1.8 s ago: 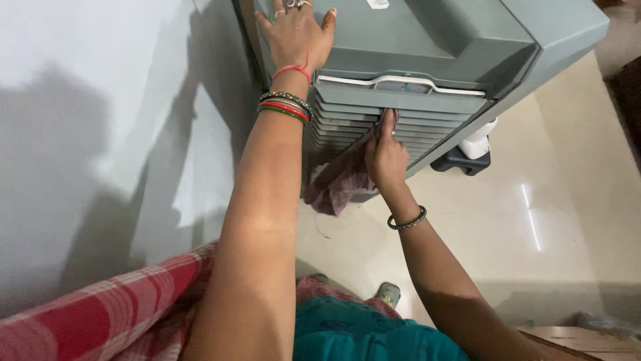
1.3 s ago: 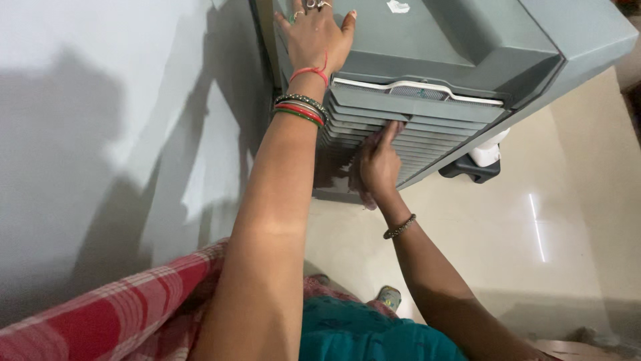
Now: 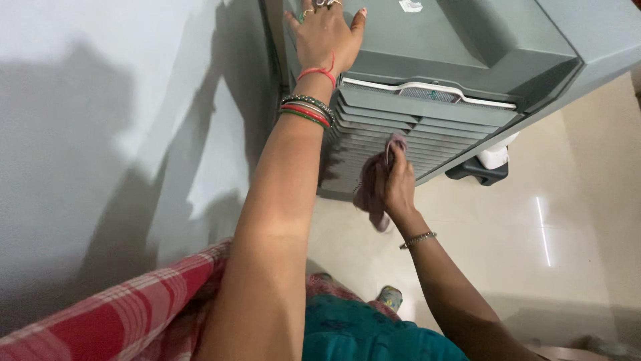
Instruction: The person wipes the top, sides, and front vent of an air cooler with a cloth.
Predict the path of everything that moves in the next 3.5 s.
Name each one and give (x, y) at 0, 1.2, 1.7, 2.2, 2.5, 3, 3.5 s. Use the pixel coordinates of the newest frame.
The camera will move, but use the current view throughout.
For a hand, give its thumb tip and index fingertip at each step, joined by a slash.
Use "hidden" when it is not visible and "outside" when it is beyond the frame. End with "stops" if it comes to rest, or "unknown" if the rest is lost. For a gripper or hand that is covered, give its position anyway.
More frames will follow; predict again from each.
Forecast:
mauve cleaning cloth: (374, 186) (338, 162) (352, 168) (342, 185) (362, 187) (350, 211) (384, 194)
left hand: (362, 10)/(337, 6) (356, 10)/outside (356, 11)/outside (359, 13)/outside (361, 12)/outside (364, 8)/outside (364, 4)/outside
right hand: (380, 163)/(393, 141) (338, 134)/(363, 112) (379, 149)/(392, 119) (350, 141)/(353, 116) (388, 151)/(413, 122) (376, 186)/(378, 169) (408, 178)/(401, 178)

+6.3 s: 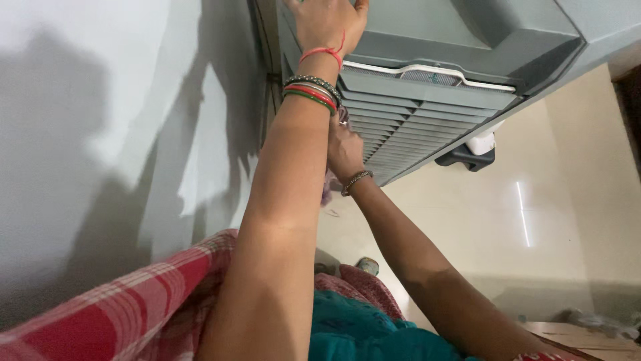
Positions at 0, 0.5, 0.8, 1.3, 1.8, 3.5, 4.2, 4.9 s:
mauve cleaning cloth: (329, 186) (348, 185) (342, 173) (361, 172) (365, 164) (385, 165) (401, 171) (407, 168)
right hand: (324, 134)/(338, 111) (339, 127)/(340, 113) (346, 136)/(343, 121) (387, 145)/(399, 117) (390, 143)/(402, 121) (415, 145)/(422, 126) (445, 149)/(458, 135) (434, 157)/(447, 140)

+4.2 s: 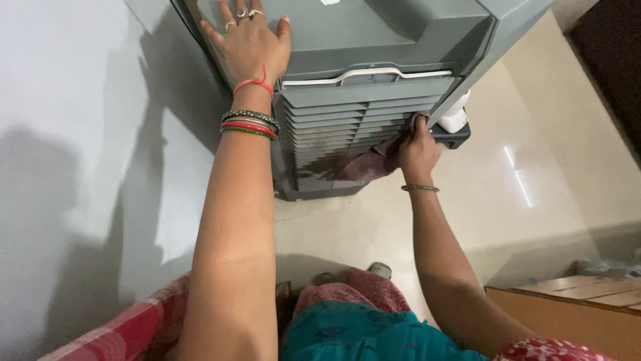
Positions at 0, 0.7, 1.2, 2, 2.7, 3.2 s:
mauve cleaning cloth: (373, 163) (377, 159) (385, 171) (376, 163) (357, 167) (368, 165)
right hand: (406, 132)/(413, 116) (399, 143)/(405, 124) (406, 142)/(415, 125) (394, 140)/(404, 122) (368, 132)/(379, 116) (400, 139)/(399, 120)

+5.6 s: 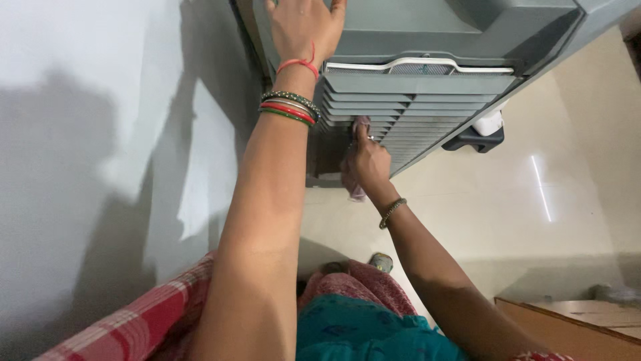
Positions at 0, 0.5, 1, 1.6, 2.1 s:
mauve cleaning cloth: (351, 172) (358, 130) (352, 161) (334, 159) (338, 167)
right hand: (360, 146)/(362, 124) (356, 149)/(365, 123) (381, 143)/(389, 120) (351, 145)/(338, 128) (360, 143)/(356, 124)

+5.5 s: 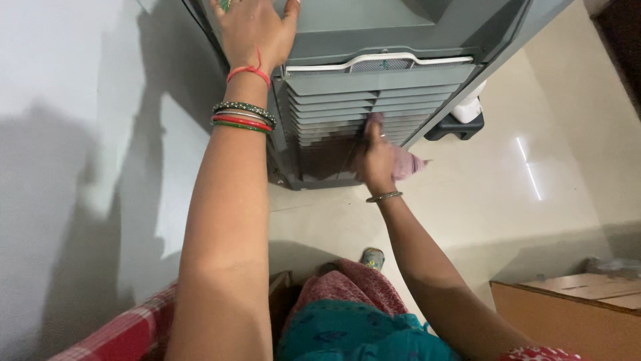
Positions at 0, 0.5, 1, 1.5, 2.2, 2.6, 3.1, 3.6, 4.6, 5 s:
mauve cleaning cloth: (401, 162) (368, 164) (371, 148) (385, 160) (365, 155) (380, 163) (381, 162) (371, 165) (340, 173) (350, 169)
right hand: (375, 141)/(384, 117) (382, 142)/(387, 119) (380, 135)/(391, 114) (393, 135)/(399, 113) (372, 137)/(376, 118) (414, 137)/(421, 118) (418, 138)/(424, 117) (382, 140)/(385, 116) (332, 140)/(325, 126) (352, 148)/(349, 123)

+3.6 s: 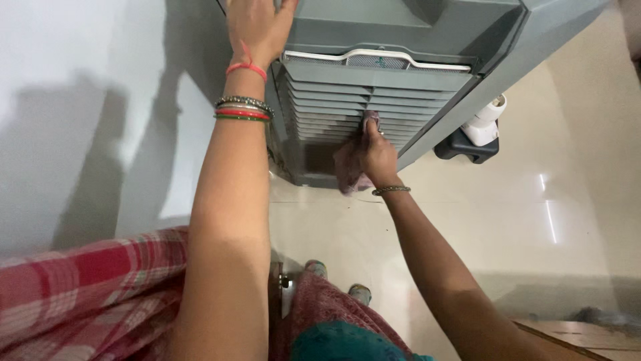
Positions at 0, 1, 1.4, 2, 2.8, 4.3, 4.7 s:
mauve cleaning cloth: (350, 165) (319, 168) (329, 166) (323, 146) (305, 149) (317, 164) (352, 164)
left hand: outside (283, 17)/(279, 4) (279, 20)/outside (276, 19)/outside (278, 18)/outside (271, 21)/outside (271, 24)/outside
right hand: (364, 142)/(371, 117) (316, 134)/(311, 119) (334, 146)/(334, 119) (322, 143)/(326, 116) (316, 136)/(321, 114) (336, 148)/(341, 126) (374, 144)/(380, 122)

